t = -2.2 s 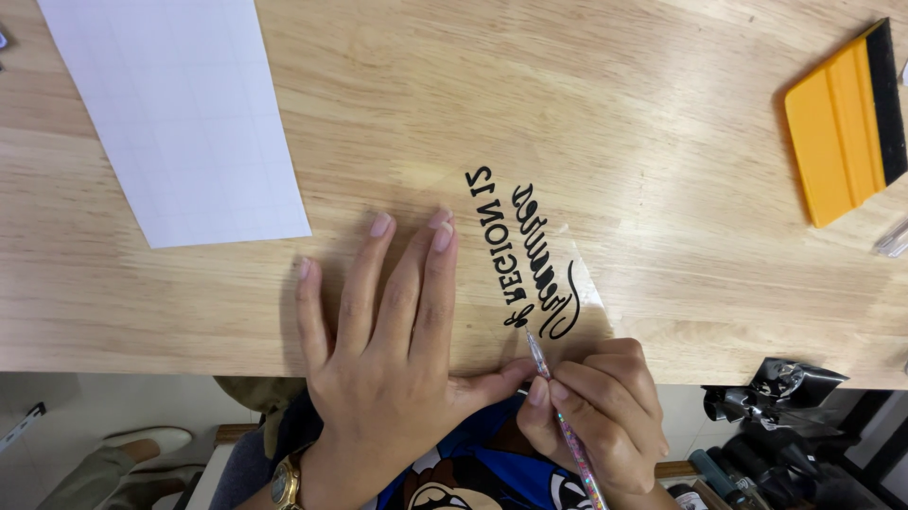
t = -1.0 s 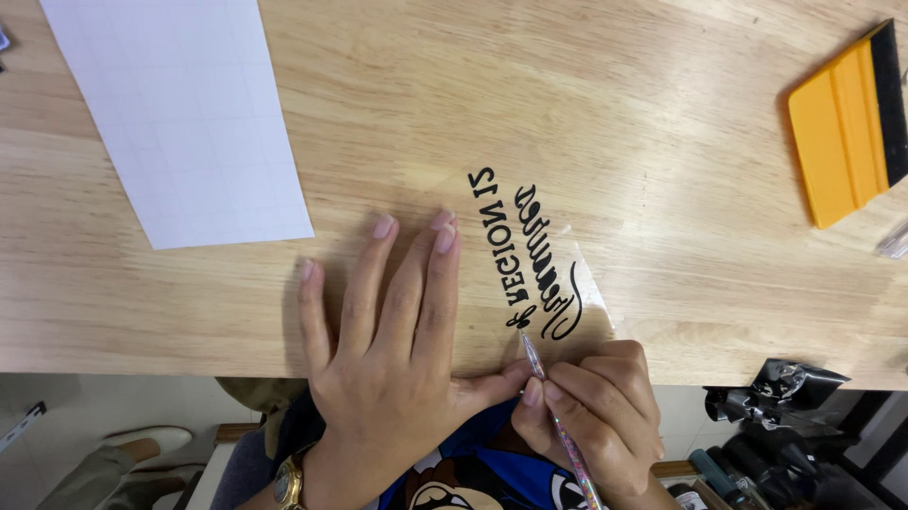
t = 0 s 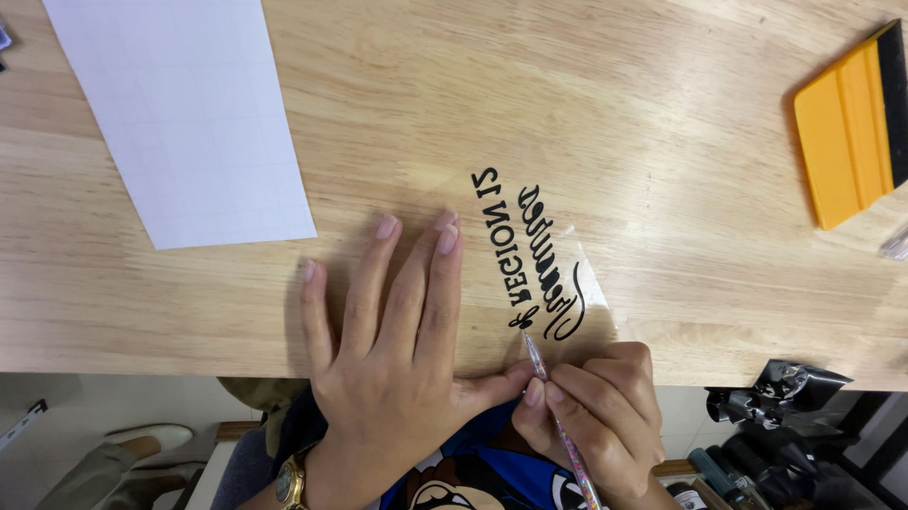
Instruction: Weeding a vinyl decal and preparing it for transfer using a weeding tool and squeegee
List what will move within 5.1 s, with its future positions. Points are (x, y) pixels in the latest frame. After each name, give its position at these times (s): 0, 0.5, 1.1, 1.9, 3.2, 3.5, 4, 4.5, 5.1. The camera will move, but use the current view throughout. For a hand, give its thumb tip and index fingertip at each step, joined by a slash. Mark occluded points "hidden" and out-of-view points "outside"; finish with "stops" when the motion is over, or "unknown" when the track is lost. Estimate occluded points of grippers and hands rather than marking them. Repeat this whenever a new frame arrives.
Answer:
glittery pink weeding pen: (567, 439) (566, 443) (568, 443) (579, 439) (584, 444) (637, 454) (720, 403) (710, 413) (889, 320)
clear film decal with mirrored black lettering: (532, 258) (532, 259) (533, 262) (532, 259) (531, 259) (532, 262) (558, 266) (591, 227) (635, 173)
left hand: (544, 352)/(451, 230) (541, 348)/(451, 230) (546, 355)/(450, 229) (546, 351)/(448, 230) (547, 363)/(445, 229) (553, 373)/(444, 232) (560, 372)/(509, 224) (574, 339)/(547, 174) (586, 291)/(606, 88)
right hand: (532, 381)/(555, 395) (527, 382)/(553, 399) (527, 381)/(554, 397) (538, 379)/(559, 390) (542, 389)/(566, 401) (589, 412)/(610, 420) (626, 347)/(646, 346) (600, 340)/(606, 338) (804, 266)/(811, 262)

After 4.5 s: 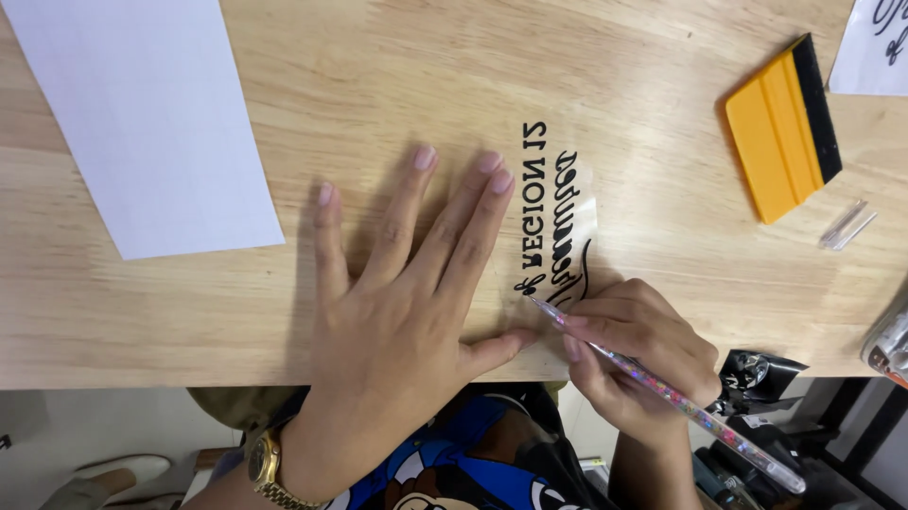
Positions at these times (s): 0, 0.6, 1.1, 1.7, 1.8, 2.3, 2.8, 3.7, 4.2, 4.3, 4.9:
glittery pink weeding pen: (667, 392) (820, 298) (806, 276) (719, 239) (717, 237) (707, 232) (710, 225) outside (853, 460) (850, 451) (872, 465)
clear film decal with mirrored black lettering: (550, 224) (586, 172) (676, 86) (676, 64) (676, 61) (673, 59) (673, 58) (707, 81) (702, 101) stops
left hand: (543, 333)/(505, 174) (551, 286)/(551, 93) (588, 221)/outside (591, 206)/outside (588, 206)/outside (577, 212)/outside (580, 214)/outside (618, 221)/outside (606, 225)/outside (609, 225)/outside (608, 226)/outside
right hand: (564, 331)/(571, 329) (745, 253)/(751, 249) (695, 192)/(704, 199) (636, 176)/(653, 182) (634, 177)/(650, 180) (626, 180)/(648, 181) (638, 179)/(658, 179) (892, 375)/(891, 393) (817, 406)/(821, 424) (814, 398)/(816, 417) (816, 404)/(832, 414)

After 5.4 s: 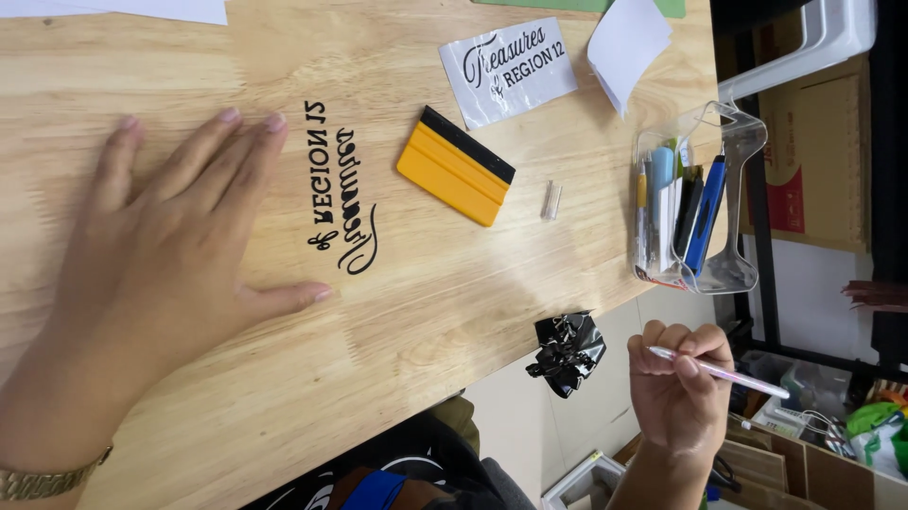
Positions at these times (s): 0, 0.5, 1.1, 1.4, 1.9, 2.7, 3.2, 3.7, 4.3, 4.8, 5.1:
glittery pink weeding pen: (717, 371) (658, 354) (658, 356) (677, 362) (673, 363) (665, 353) (666, 353) (679, 331) (698, 343) (600, 329) (448, 327)
clear film decal with mirrored black lettering: (335, 190) (330, 188) (331, 188) (329, 187) (329, 189) (329, 187) (329, 187) (328, 189) (326, 190) (325, 197) (322, 223)
left hand: (326, 296)/(272, 120) (322, 298)/(268, 120) (322, 298)/(263, 121) (324, 298)/(266, 121) (325, 300)/(267, 119) (322, 296)/(262, 119) (321, 296)/(262, 120) (320, 300)/(263, 120) (319, 302)/(262, 121) (326, 308)/(277, 127) (332, 336)/(289, 156)
right hand: (675, 358)/(681, 357) (614, 338)/(613, 332) (607, 339)/(607, 335) (626, 340)/(624, 338) (624, 355)/(617, 346) (623, 345)/(620, 340) (633, 347)/(631, 347) (621, 323)/(616, 317) (658, 341)/(650, 344) (546, 319)/(547, 319) (387, 304)/(399, 302)

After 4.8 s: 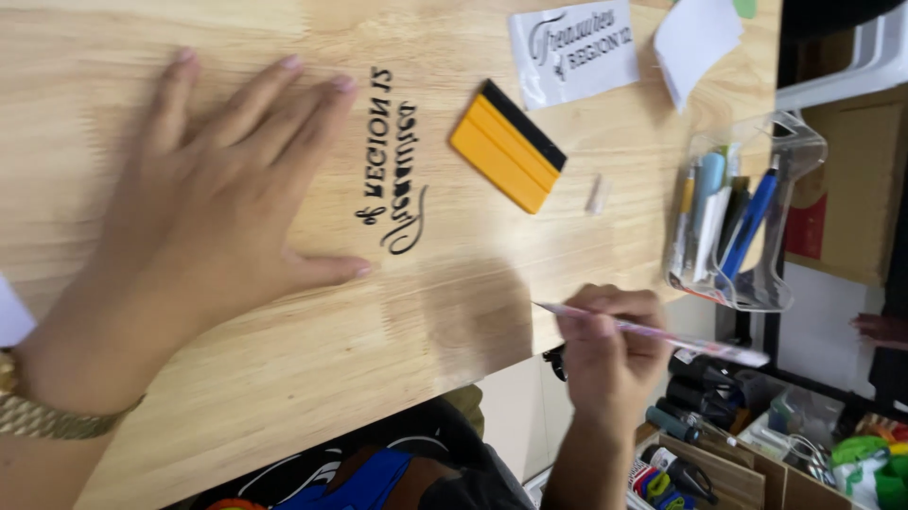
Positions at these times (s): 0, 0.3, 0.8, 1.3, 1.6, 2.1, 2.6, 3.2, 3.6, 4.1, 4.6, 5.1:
glittery pink weeding pen: (653, 333) (501, 313) (490, 290) (474, 298) (465, 303) (474, 302) (470, 305) (476, 301) (468, 304) (470, 303) (478, 303) (483, 296)
clear film decal with mirrored black lettering: (390, 163) (384, 190) (380, 197) (378, 193) (375, 190) (378, 194) (379, 195) (380, 195) (380, 196) (381, 195) (387, 189) (390, 190)
left hand: (376, 278)/(351, 81) (376, 308)/(360, 114) (366, 310)/(361, 129) (360, 306)/(357, 128) (361, 307)/(354, 126) (355, 309)/(355, 127) (355, 310)/(357, 126) (356, 308)/(356, 127) (356, 310)/(356, 127) (359, 305)/(354, 123) stops
right hand: (596, 317)/(595, 316) (438, 281)/(450, 281) (429, 248)/(450, 258) (413, 256)/(436, 263) (412, 261)/(430, 264) (423, 256)/(442, 262) (414, 259)/(430, 265) (423, 257)/(440, 263) (412, 259)/(431, 266) (413, 258)/(429, 265) (420, 260)/(439, 265) (428, 261)/(446, 266)

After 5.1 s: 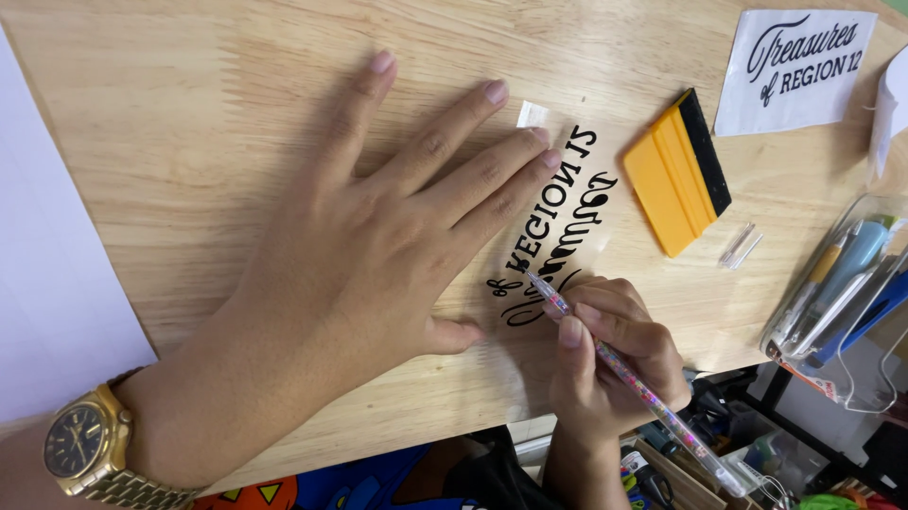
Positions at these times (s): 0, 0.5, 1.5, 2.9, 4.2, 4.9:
glittery pink weeding pen: (633, 382) (624, 385) (642, 398) (742, 416) (727, 413) (770, 430)
clear film decal with mirrored black lettering: (555, 227) (549, 228) (561, 239) (566, 246) (578, 262) (576, 264)
left hand: (475, 340)/(551, 147) (476, 342)/(550, 150) (478, 342)/(565, 157) (493, 354)/(576, 165) (502, 357)/(588, 177) (497, 357)/(588, 180)
right hand: (572, 318)/(584, 324) (560, 313)/(576, 327) (570, 310)/(580, 319) (676, 367)/(700, 372) (712, 390)/(710, 400) (756, 394)/(747, 414)

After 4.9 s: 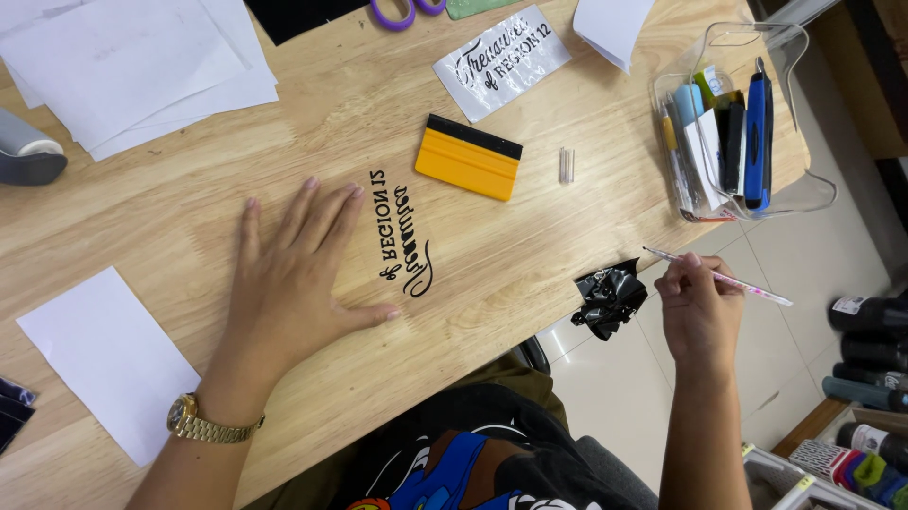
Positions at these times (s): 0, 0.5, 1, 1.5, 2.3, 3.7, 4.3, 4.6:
glittery pink weeding pen: (718, 276) (727, 288) (730, 305) (752, 308) (501, 299) (513, 240) (529, 253) (532, 254)
clear film decal with mirrored black lettering: (397, 235) (395, 235) (393, 235) (393, 235) (400, 265) (358, 252) (333, 256) (347, 278)
left hand: (398, 314)/(360, 192) (398, 316)/(357, 194) (398, 316)/(357, 194) (397, 316)/(356, 193) (409, 348)/(368, 218) (400, 309)/(307, 245) (386, 315)/(305, 292) (376, 319)/(312, 299)
right hand: (688, 256)/(691, 275) (674, 268)/(677, 282) (671, 286)/(675, 284) (694, 293)/(696, 287) (441, 279)/(444, 282) (466, 215)/(460, 208) (485, 232)/(479, 218) (486, 241)/(480, 225)

